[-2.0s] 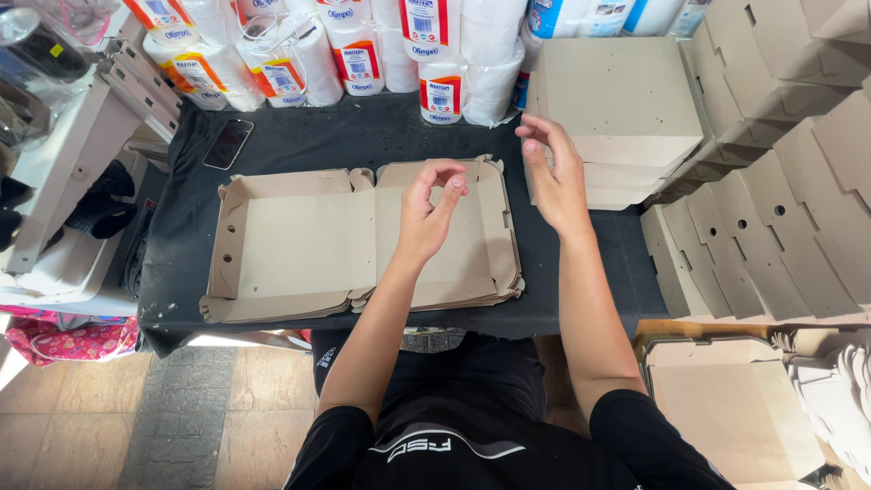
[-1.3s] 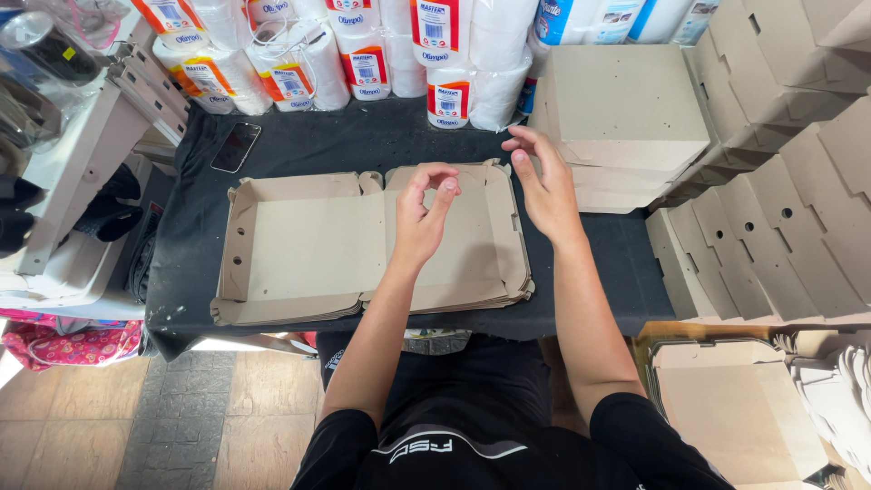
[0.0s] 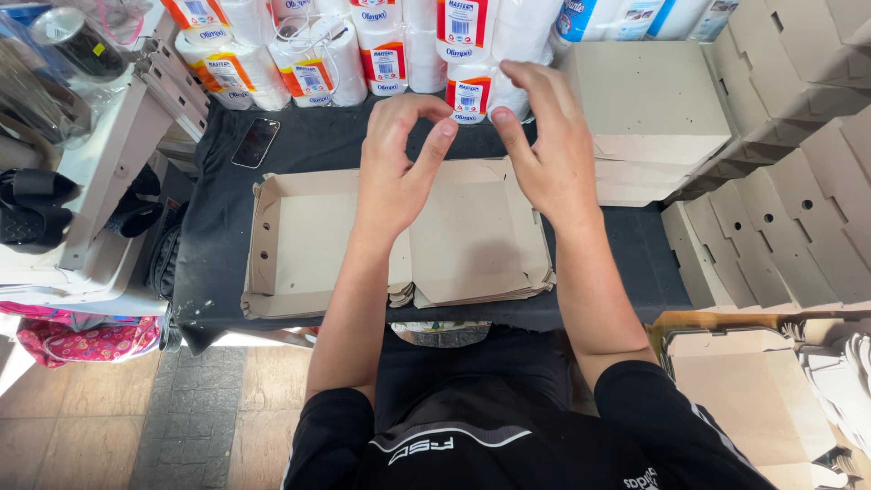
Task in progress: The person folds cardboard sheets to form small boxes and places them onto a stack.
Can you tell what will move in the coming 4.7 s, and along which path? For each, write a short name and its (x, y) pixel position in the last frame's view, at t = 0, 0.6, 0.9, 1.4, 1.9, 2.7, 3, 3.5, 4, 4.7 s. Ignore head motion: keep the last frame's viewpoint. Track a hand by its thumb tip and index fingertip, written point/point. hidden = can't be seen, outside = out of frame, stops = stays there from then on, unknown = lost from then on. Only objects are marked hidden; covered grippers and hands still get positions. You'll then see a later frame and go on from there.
left hand: (451, 123)/(450, 119) (421, 196)/(434, 188) (345, 192)/(342, 156) (426, 206)/(443, 170) (453, 242)/(459, 216) (479, 299)/(482, 282) (479, 297)/(482, 281) (475, 275)/(478, 274) (466, 274)/(477, 267) (508, 262)/(508, 260)
right hand: (499, 106)/(502, 66) (533, 177)/(533, 144) (646, 181)/(651, 142) (525, 196)/(505, 176) (526, 207)/(523, 233) (532, 236)/(526, 234) (551, 248)/(550, 237) (560, 254)/(554, 241) (543, 250)/(544, 231) (553, 253)/(553, 234)

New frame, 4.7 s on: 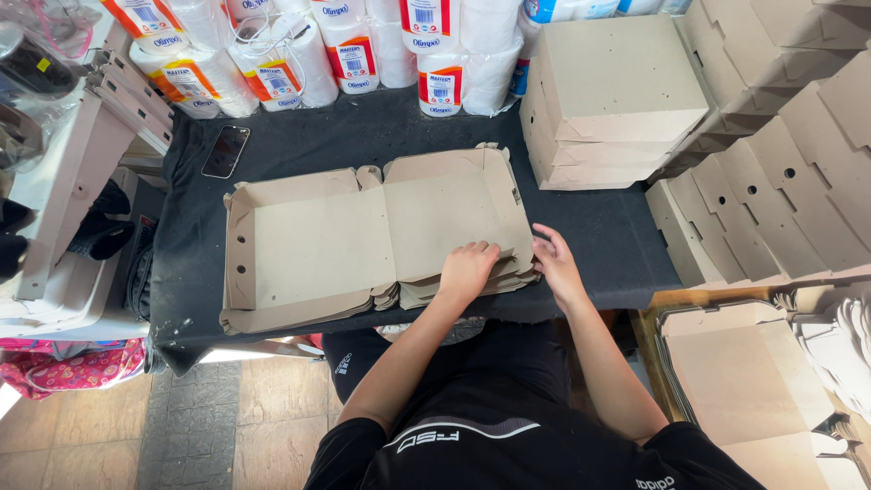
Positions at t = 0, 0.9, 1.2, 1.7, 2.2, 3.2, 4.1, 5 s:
left hand: (492, 257)/(492, 256) (484, 244)/(487, 236) (486, 247)/(488, 241) (490, 271)/(493, 262) (496, 295)/(498, 288) (487, 306)/(489, 295) (485, 305)/(487, 299) (461, 252)/(459, 250)
right hand: (536, 246)/(535, 226) (500, 228)/(515, 196) (494, 239)/(512, 200) (513, 198)/(513, 184) (505, 162)/(501, 159) (493, 171)/(489, 173) (492, 179)/(494, 179) (491, 211)/(486, 208)

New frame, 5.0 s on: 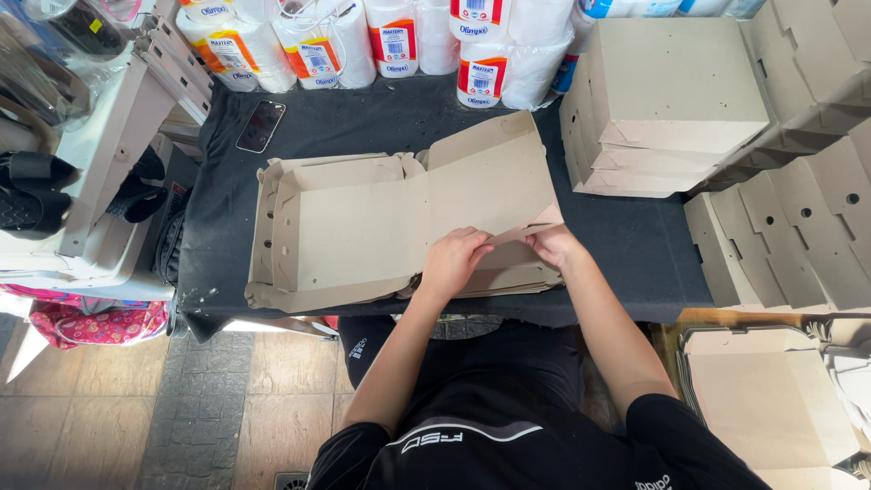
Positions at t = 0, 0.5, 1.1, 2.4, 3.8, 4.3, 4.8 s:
brown cardboard box blank: (423, 219) (426, 214) (431, 201) (434, 203) (427, 206) (431, 202) (438, 198)
left hand: (490, 248)/(488, 246) (494, 243)/(490, 227) (416, 264)/(412, 262) (433, 248)/(433, 247) (439, 266)/(438, 246) (436, 266)/(438, 249) (381, 244)/(375, 236)
right hand: (522, 209)/(516, 206) (462, 249)/(461, 231) (458, 236)/(463, 216) (448, 240)/(449, 223) (438, 259)/(442, 252) (449, 241)/(460, 226) (472, 232)/(471, 231)

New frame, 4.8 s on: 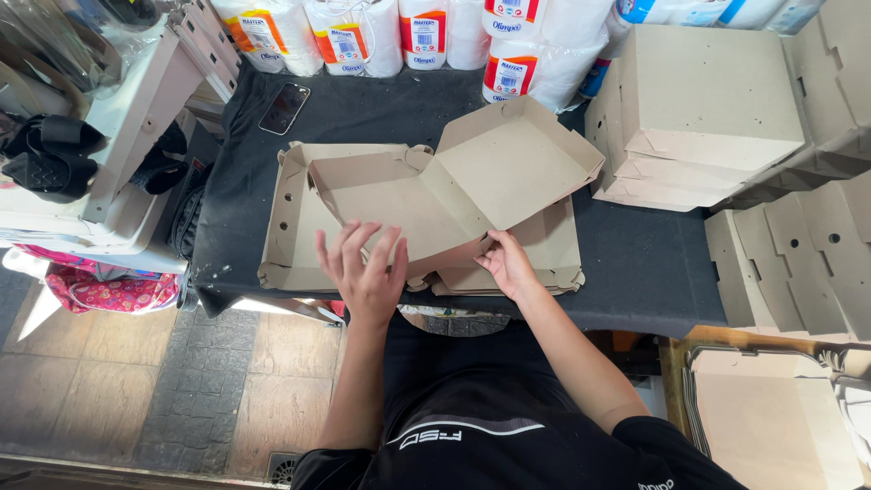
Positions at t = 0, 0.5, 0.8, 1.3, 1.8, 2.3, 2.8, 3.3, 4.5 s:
brown cardboard box blank: (457, 195) (471, 192) (482, 188) (499, 185) (498, 186) (495, 190) (499, 187) (502, 190) (504, 197)
left hand: (401, 237)/(396, 228) (445, 262)/(416, 213) (472, 251)/(454, 223) (496, 251)/(485, 238) (491, 254)/(488, 241) (491, 252)/(482, 223) (495, 254)/(486, 223) (494, 254)/(486, 227) (516, 291)/(506, 262)
right hand: (489, 232)/(487, 231) (500, 247)/(486, 249) (503, 251)/(494, 254) (537, 245)/(533, 231) (502, 253)/(498, 232) (507, 255)/(500, 239) (510, 242)/(497, 231) (509, 237)/(501, 227) (473, 142)/(470, 110)

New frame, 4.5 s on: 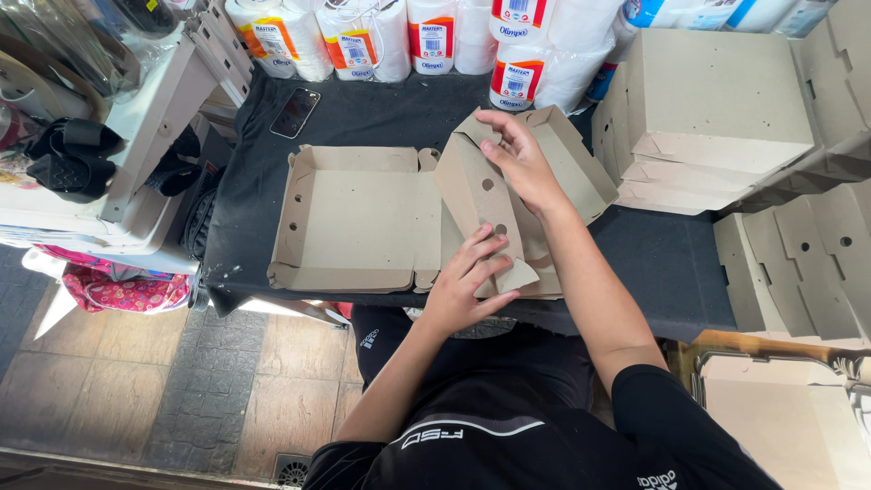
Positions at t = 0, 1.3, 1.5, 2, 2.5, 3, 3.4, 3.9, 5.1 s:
brown cardboard box blank: (510, 197) (512, 198) (511, 197) (510, 198) (523, 183) (500, 185) (473, 211) (467, 230) (428, 206)
left hand: (522, 291)/(512, 262) (523, 287)/(513, 258) (520, 291)/(510, 262) (514, 290)/(504, 261) (515, 291)/(511, 276) (468, 293)/(442, 283) (449, 269)/(396, 197) (442, 281)/(427, 210) (464, 239)/(449, 200)
right hand: (479, 143)/(477, 111) (486, 139)/(486, 119) (488, 138)/(489, 114) (481, 153)/(480, 120) (486, 173)/(488, 128) (485, 238)/(469, 191) (536, 275)/(513, 242) (593, 295)/(580, 299) (573, 179)/(559, 161)

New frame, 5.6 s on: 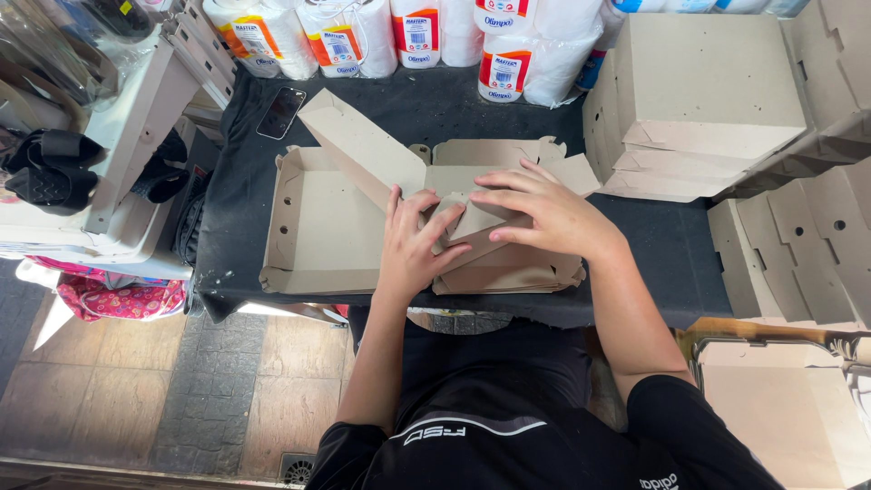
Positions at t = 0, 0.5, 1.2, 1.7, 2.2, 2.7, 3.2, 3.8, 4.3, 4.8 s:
brown cardboard box blank: (438, 197) (427, 206) (427, 206) (435, 203) (452, 194) (461, 191) (463, 192) (459, 191) (455, 187) (444, 220)
left hand: (473, 243)/(461, 205) (463, 244)/(435, 208) (464, 239)/(429, 201) (464, 252)/(452, 224) (467, 267)/(467, 228) (467, 269)/(467, 230) (465, 270)/(465, 237) (463, 255)/(456, 214) (465, 245)/(458, 210) (442, 273)/(448, 225)
right hand: (486, 237)/(472, 200) (484, 239)/(471, 214) (481, 233)/(473, 213) (477, 249)/(467, 213) (481, 257)/(465, 220) (480, 257)/(462, 224) (477, 259)/(461, 228) (479, 250)/(463, 220) (484, 241)/(462, 222) (502, 265)/(470, 242)

